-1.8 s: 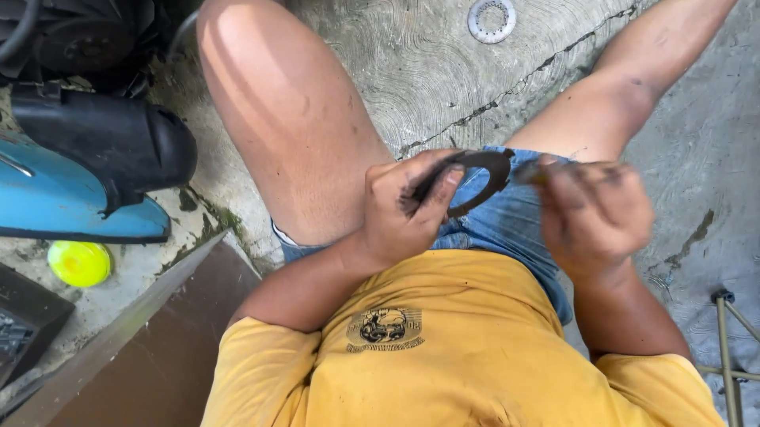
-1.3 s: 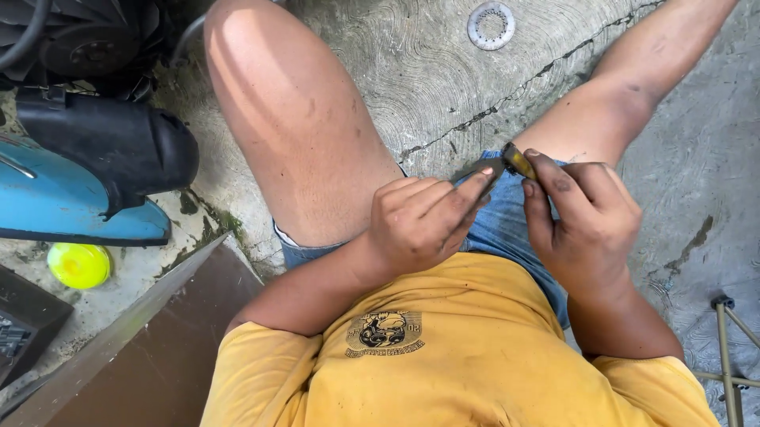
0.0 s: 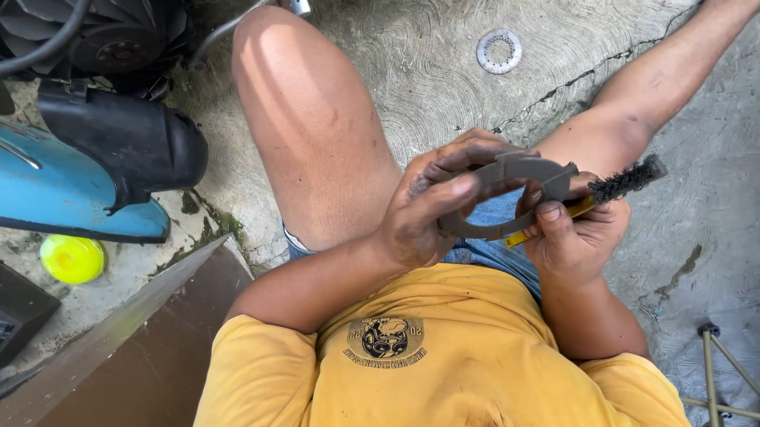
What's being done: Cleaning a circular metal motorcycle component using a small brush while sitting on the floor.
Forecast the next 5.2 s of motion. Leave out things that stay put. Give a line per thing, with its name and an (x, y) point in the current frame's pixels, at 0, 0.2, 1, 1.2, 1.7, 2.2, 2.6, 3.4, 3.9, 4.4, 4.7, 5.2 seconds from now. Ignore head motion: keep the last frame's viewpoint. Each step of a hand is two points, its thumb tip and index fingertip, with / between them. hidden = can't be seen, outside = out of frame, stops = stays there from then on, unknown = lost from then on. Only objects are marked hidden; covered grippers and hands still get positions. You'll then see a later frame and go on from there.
dark metal clutch plate ring: (506, 197) (494, 191) (489, 214) (489, 199) (491, 200) (472, 198) (488, 203) (486, 195) (476, 200) (473, 200) (469, 197) (465, 203)
small yellow-handled brush: (584, 204) (562, 190) (535, 200) (575, 175) (540, 195) (588, 161) (553, 195) (574, 165) (529, 209) (549, 157) (553, 153) (501, 196)
left hand: (467, 184)/(511, 159) (439, 191)/(511, 126) (458, 194)/(516, 175) (459, 204)/(507, 170) (476, 222)/(516, 171) (424, 176)/(493, 165) (465, 188)/(523, 175) (486, 244)/(500, 165) (492, 248)/(501, 148) (476, 246)/(506, 148) (428, 193)/(501, 144) (433, 163)/(505, 142)
right hand: (550, 208)/(550, 201) (531, 191)/(538, 190) (516, 209)/(529, 191) (550, 173)/(564, 161) (523, 198)/(535, 185) (560, 158)/(583, 146) (495, 210)/(505, 204) (538, 169)/(563, 162) (498, 224)/(509, 208) (528, 160)/(537, 146) (538, 151)/(546, 135) (489, 197)/(492, 184)

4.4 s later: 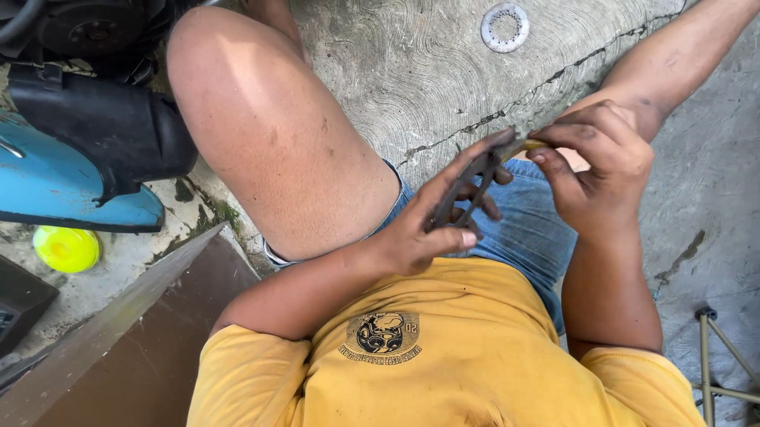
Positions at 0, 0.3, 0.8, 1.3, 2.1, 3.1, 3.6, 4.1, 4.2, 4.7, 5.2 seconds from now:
dark metal clutch plate ring: (467, 193) (463, 192) (458, 197) (462, 198) (453, 190) (451, 180) (443, 177) (438, 172) stops
small yellow-handled brush: (549, 145) (553, 141) (497, 188) (521, 178) (531, 163) (514, 144) (475, 181) (459, 183) (484, 147) (464, 178) (462, 182)
left hand: (470, 243)/(502, 136) (416, 192)/(497, 132) (422, 156)/(501, 129) (429, 168)/(507, 136) (445, 154)/(499, 125) (408, 160)/(471, 104) (395, 155)/(473, 112) (387, 157)/(457, 105) (385, 157)/(459, 107) (383, 164)/(453, 104) (384, 166)/(454, 108)
right hand: (526, 148)/(536, 132) (537, 139)/(546, 122) (484, 189)/(488, 176) (492, 176)/(502, 168) (505, 160)/(512, 153) (502, 150)/(509, 130) (470, 189)/(474, 173) (450, 193)/(450, 178) (477, 152)/(486, 135) (457, 186)/(464, 174) (453, 192)/(454, 175)

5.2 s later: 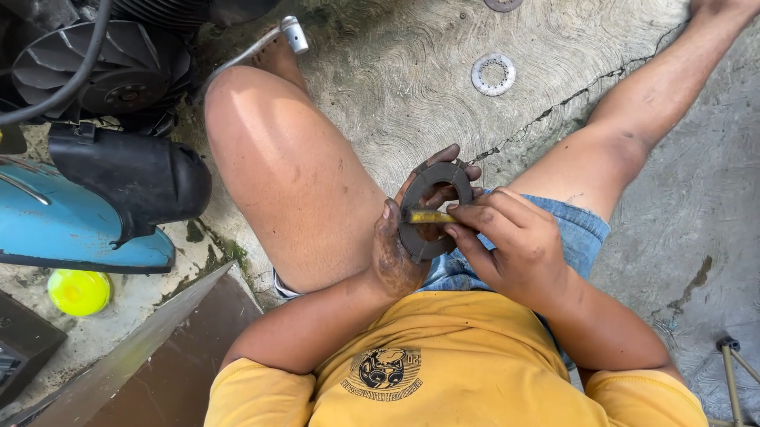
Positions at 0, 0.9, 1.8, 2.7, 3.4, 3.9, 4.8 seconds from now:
dark metal clutch plate ring: (436, 211) (438, 214) (438, 224) stops
small yellow-handled brush: (460, 217) (467, 208) (484, 193) (485, 195) (464, 226) (487, 192) (486, 190)
left hand: (390, 204)/(450, 153) (399, 204)/(458, 154) (391, 219)/(451, 162) (398, 216)/(455, 154) (390, 213)/(456, 155) (397, 221)/(457, 160) (394, 215)/(453, 155)
right hand: (452, 227)/(452, 211) (464, 212)/(468, 202) (471, 196)/(472, 187) (468, 197)/(475, 191) (447, 227)/(449, 221) (478, 191)/(474, 185) (473, 191)/(476, 183)

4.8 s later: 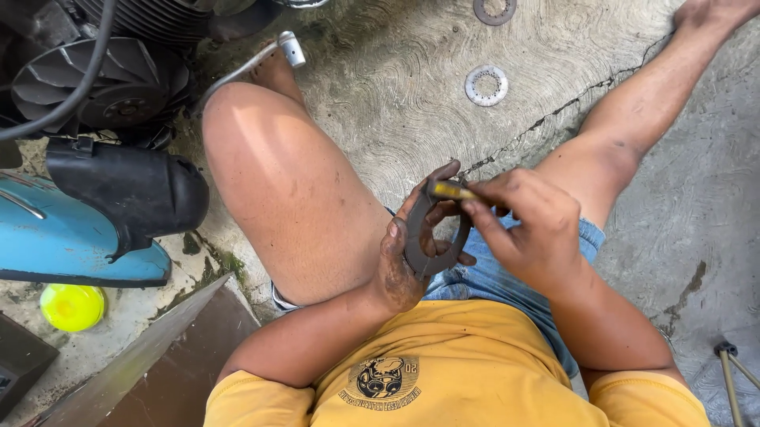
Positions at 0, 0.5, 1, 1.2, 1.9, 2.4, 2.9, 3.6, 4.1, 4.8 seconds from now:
dark metal clutch plate ring: (438, 228) (436, 230) (439, 231) (440, 232) (444, 235) (446, 242) (451, 245) (452, 247) (445, 244) (448, 228)
small yellow-handled brush: (480, 197) (478, 209) (467, 241) (473, 229) (486, 204) (488, 224) (498, 212) (489, 247) (488, 249) (520, 206)
left hand: (390, 224)/(446, 163) (378, 215)/(450, 170) (387, 221)/(452, 171) (390, 221)/(457, 169) (392, 208)/(462, 170) (382, 218)/(464, 178) (406, 224)/(478, 191) (415, 217)/(481, 199) (401, 227)/(472, 178) (400, 210)/(464, 162)
right hand: (467, 198)/(469, 190) (466, 213)/(472, 207) (448, 243)/(454, 239) (465, 230)/(469, 229) (474, 211)/(481, 204) (473, 231)/(473, 216) (487, 221)/(487, 205) (468, 264)/(459, 254) (460, 257)/(454, 256) (517, 211)/(512, 191)

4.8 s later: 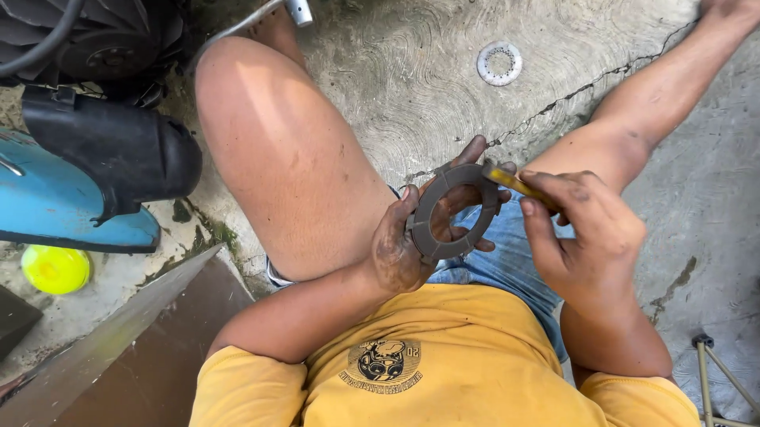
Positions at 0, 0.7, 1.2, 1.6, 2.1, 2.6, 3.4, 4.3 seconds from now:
dark metal clutch plate ring: (456, 211) (448, 206) (487, 181) (460, 197) (462, 201) (463, 209) stops
small yellow-handled brush: (534, 192) (490, 246) (557, 221) (537, 203) (519, 174) (489, 212) (494, 202) (508, 190)
left hand: (409, 189)/(477, 142) (405, 180)/(481, 147) (449, 175)/(453, 165) (400, 171)/(467, 118) (415, 182)/(478, 123) (431, 193)/(492, 141) (423, 171)/(500, 143) (440, 209)/(500, 144)
right hand: (530, 197)/(528, 175) (476, 252)/(459, 240) (534, 213)/(534, 209) (507, 202)/(506, 202) (522, 189)/(519, 156) (491, 223)/(480, 199) (503, 210)/(488, 187) (515, 193)/(510, 178)

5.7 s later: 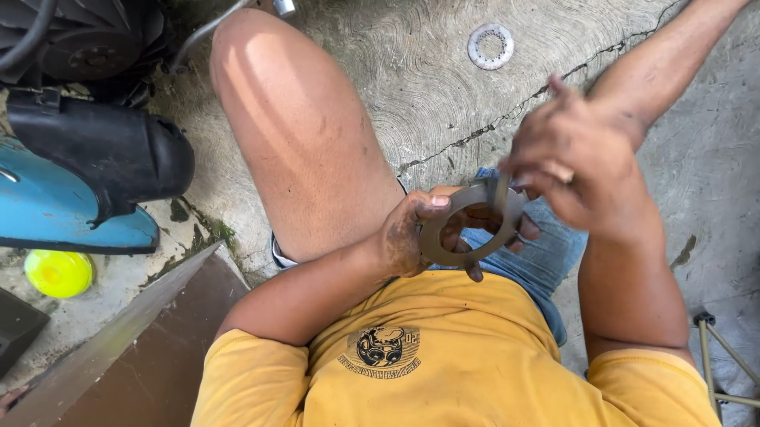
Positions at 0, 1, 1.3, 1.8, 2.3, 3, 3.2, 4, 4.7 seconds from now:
dark metal clutch plate ring: (470, 225) (478, 229) (470, 232) (473, 229) (473, 225) (475, 212) (471, 206) (471, 200) (470, 192)
small yellow-handled brush: (528, 176) (593, 183) (583, 156) (565, 171) (589, 146) (622, 150) (526, 207) (535, 168) (540, 184)
left hand: (435, 205)/(516, 205) (459, 212)/(507, 213) (470, 207)/(507, 214) (459, 209)/(506, 202) (455, 190)/(510, 204) (456, 236)/(518, 161) (492, 246)/(506, 153) (489, 244)/(499, 145) (473, 236)/(515, 153)
right hand: (505, 171)/(513, 166) (525, 213)/(506, 214) (512, 166)/(504, 180) (504, 181)/(497, 197) (521, 164)/(525, 178) (600, 152)/(616, 143) (512, 212)/(518, 199) (523, 187)/(525, 189) (526, 195)/(529, 189)

